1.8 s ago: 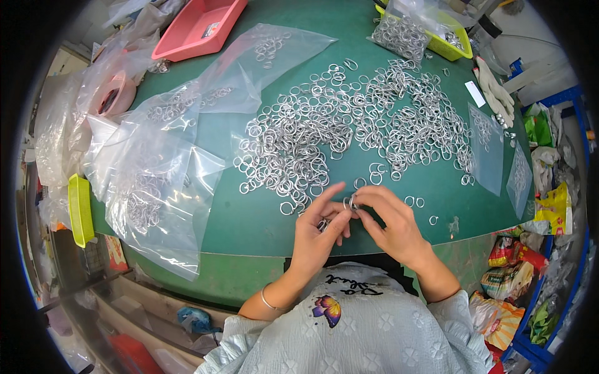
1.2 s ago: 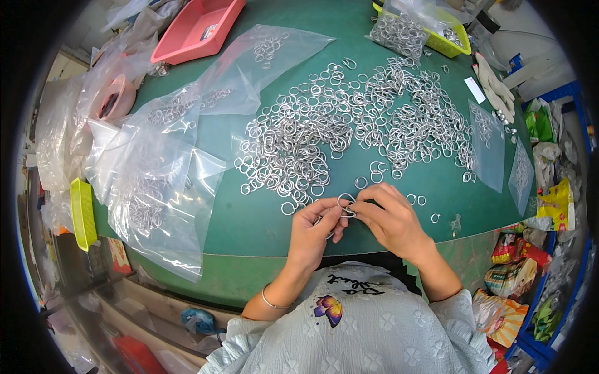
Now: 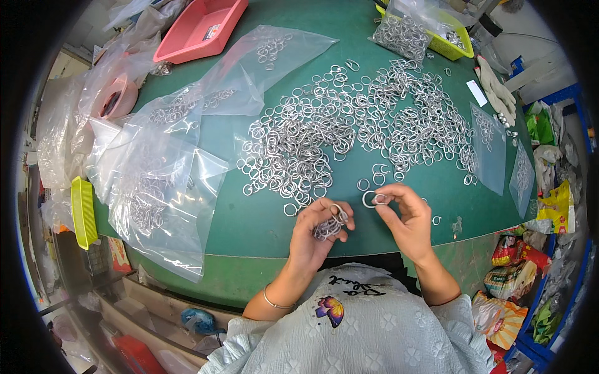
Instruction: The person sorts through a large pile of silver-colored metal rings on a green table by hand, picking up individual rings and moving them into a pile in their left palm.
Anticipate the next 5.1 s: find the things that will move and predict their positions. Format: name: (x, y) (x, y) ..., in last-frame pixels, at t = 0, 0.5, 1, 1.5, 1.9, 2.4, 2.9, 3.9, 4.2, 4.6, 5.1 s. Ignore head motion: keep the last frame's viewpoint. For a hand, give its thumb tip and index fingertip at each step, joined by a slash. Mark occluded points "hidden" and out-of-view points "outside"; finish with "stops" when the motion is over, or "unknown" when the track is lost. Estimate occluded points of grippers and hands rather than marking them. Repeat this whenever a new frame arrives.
bunch of silver rings: (328, 226) (337, 235) (324, 231) (347, 248) (342, 248) (342, 249) (343, 247) (361, 238) (362, 231) (358, 235) (356, 235)
left hand: (326, 209)/(337, 210) (340, 210)/(354, 206) (326, 212)/(332, 195) (348, 218)/(360, 236) (346, 215)/(355, 241) (344, 217)/(351, 244) (346, 217)/(364, 217) (362, 213)/(380, 209) (362, 206)/(378, 196) (353, 208)/(376, 215) (343, 205)/(372, 211)
right hand: (375, 210)/(376, 196) (352, 180)/(347, 147) (396, 166)/(391, 157) (355, 163)/(356, 148) (390, 164)/(393, 157) (409, 182)/(406, 163) (413, 179)/(412, 176) (404, 185)/(405, 178) (394, 216)/(394, 207) (395, 183)/(398, 176) (388, 199)/(394, 187)

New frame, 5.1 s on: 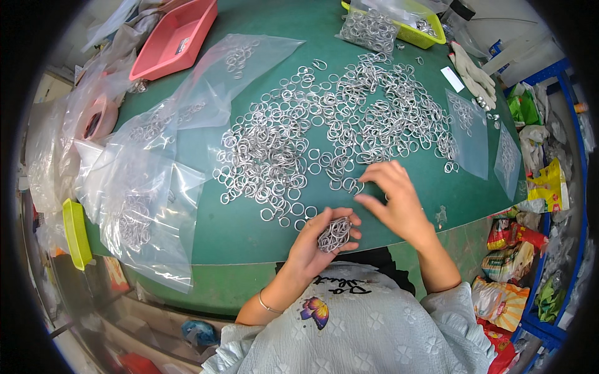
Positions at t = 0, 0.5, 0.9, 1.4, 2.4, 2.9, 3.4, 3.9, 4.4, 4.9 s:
bunch of silver rings: (334, 235) (334, 241) (331, 235) (333, 234) (326, 220) (320, 221) (319, 225) stops
small tangle of silver rings: hidden hidden (336, 169) (348, 179) (353, 199) (343, 209) stops
left hand: (318, 206)/(348, 209) (329, 215)/(349, 218) (324, 215)/(343, 210) (330, 221)/(342, 212) (347, 218)/(346, 201) (343, 217)/(340, 210) (342, 222)/(340, 215) (340, 223)/(340, 218) (339, 221)/(336, 215) (342, 226)/(337, 221)
right hand: (364, 195)/(368, 183) (385, 174)/(385, 172) (352, 182)/(354, 169) (363, 180)/(362, 178) (362, 195)/(356, 197) (356, 204)/(350, 209) (353, 200)/(344, 199) (351, 207)/(341, 205) (344, 217)/(341, 199) (351, 213)/(356, 207)

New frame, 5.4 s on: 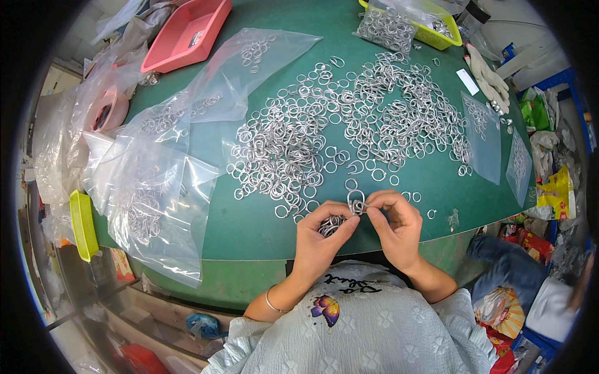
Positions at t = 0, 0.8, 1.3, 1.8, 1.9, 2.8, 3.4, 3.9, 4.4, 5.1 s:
bunch of silver rings: (330, 225) (341, 236) (334, 225) (228, 255) (234, 258) (145, 218) hidden hidden hidden hidden
large clear plastic bag of rings: (152, 209) (152, 209) (152, 209) (152, 209) (152, 209) (136, 211) (150, 208) stops
small tangle of silver rings: hidden hidden hidden hidden hidden hidden hidden hidden (354, 150) (354, 201)
left hand: (353, 222)/(351, 213) (332, 211)/(355, 210) (333, 213)/(339, 202) (220, 240)/(222, 230) (225, 247)/(227, 237) (141, 213)/(124, 215) (299, 195)/(288, 161) (302, 207)/(321, 190) (297, 214)/(311, 200) (331, 206)/(347, 200)
right hand: (366, 212)/(372, 206) (366, 183)/(367, 171) (368, 171)/(362, 143) (362, 184)/(356, 167) (323, 197)/(311, 181) (197, 214)/(196, 207) (347, 177)/(337, 160) (411, 147)/(411, 139) (367, 157)/(369, 151) (363, 197)/(360, 189)

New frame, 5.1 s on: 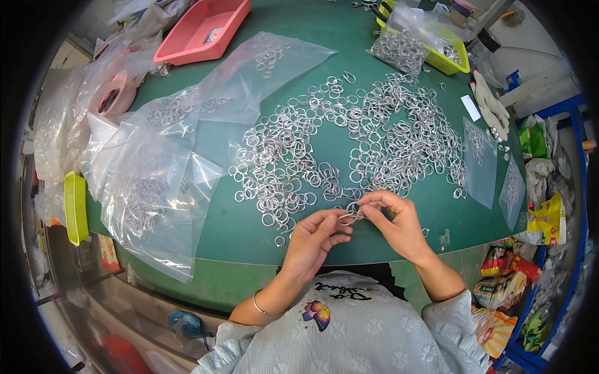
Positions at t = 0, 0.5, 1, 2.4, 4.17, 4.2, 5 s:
bunch of silver rings: hidden (336, 230) (327, 244) (320, 249) (319, 258) (320, 258) (319, 248)
left hand: (330, 217)/(346, 212) (341, 227)/(348, 216) (329, 221)/(347, 214) (326, 226)/(344, 232) (332, 234)/(347, 224) (331, 233)/(347, 223) (320, 225)/(338, 226)
right hand: (362, 211)/(360, 203) (361, 216)/(356, 206) (357, 207)/(357, 196) (333, 198)/(330, 179) (366, 191)/(367, 189) (365, 194)/(366, 192) (358, 204)/(360, 192)

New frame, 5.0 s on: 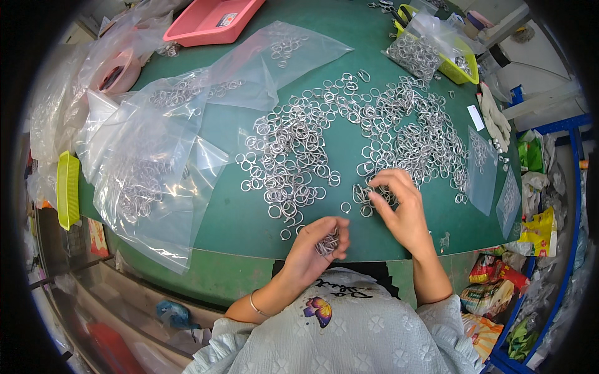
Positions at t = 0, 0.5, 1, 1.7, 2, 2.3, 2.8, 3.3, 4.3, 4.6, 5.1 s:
bunch of silver rings: (327, 243) (329, 247) (325, 267) (325, 249) (321, 234) (326, 246) (326, 252) (325, 252) (341, 247) (339, 246) (342, 236)
large clump of silver rings: hidden hidden hidden (305, 139) (305, 139) (302, 142) (375, 179) (385, 179) (379, 186) stops
left hand: (329, 220)/(347, 223) (334, 217)/(351, 211) (341, 237)/(336, 263) (326, 222)/(346, 228) (316, 205)/(339, 207) (325, 219)/(340, 233) (336, 231)/(349, 231) (328, 226)/(348, 229) (345, 224)/(361, 221) (344, 226)/(357, 224) (342, 218)/(357, 208)
right hand: (367, 201)/(370, 190) (375, 194)/(378, 190) (331, 214)/(334, 205) (367, 173)/(368, 169) (339, 198)/(332, 179) (301, 162)/(288, 137) (382, 170)/(380, 158) (406, 172)/(404, 161) (371, 200)/(377, 191) (387, 181)/(392, 180) (370, 208)/(371, 202)

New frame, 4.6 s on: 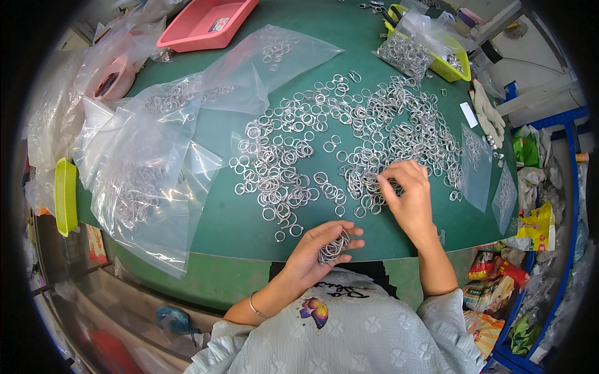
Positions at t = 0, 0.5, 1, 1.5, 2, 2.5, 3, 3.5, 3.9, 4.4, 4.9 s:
left hand: (337, 227)/(351, 225) (334, 219)/(349, 208) (335, 225)/(348, 217) (333, 221)/(351, 214) (337, 227)/(351, 218) (335, 223)/(347, 216) (335, 231)/(348, 225) (335, 229)/(346, 226) (331, 229)/(344, 224) (332, 232)/(342, 215) (332, 243)/(342, 235)
right hand: (380, 181)/(384, 180) (363, 208)/(363, 203) (378, 185)/(381, 180) (371, 178)/(375, 175) (352, 177)/(355, 170) (357, 198)/(357, 191) (367, 176)/(366, 170) (381, 173)/(383, 163) (356, 195)/(360, 190) (324, 168)/(317, 156) (290, 201)/(278, 174)

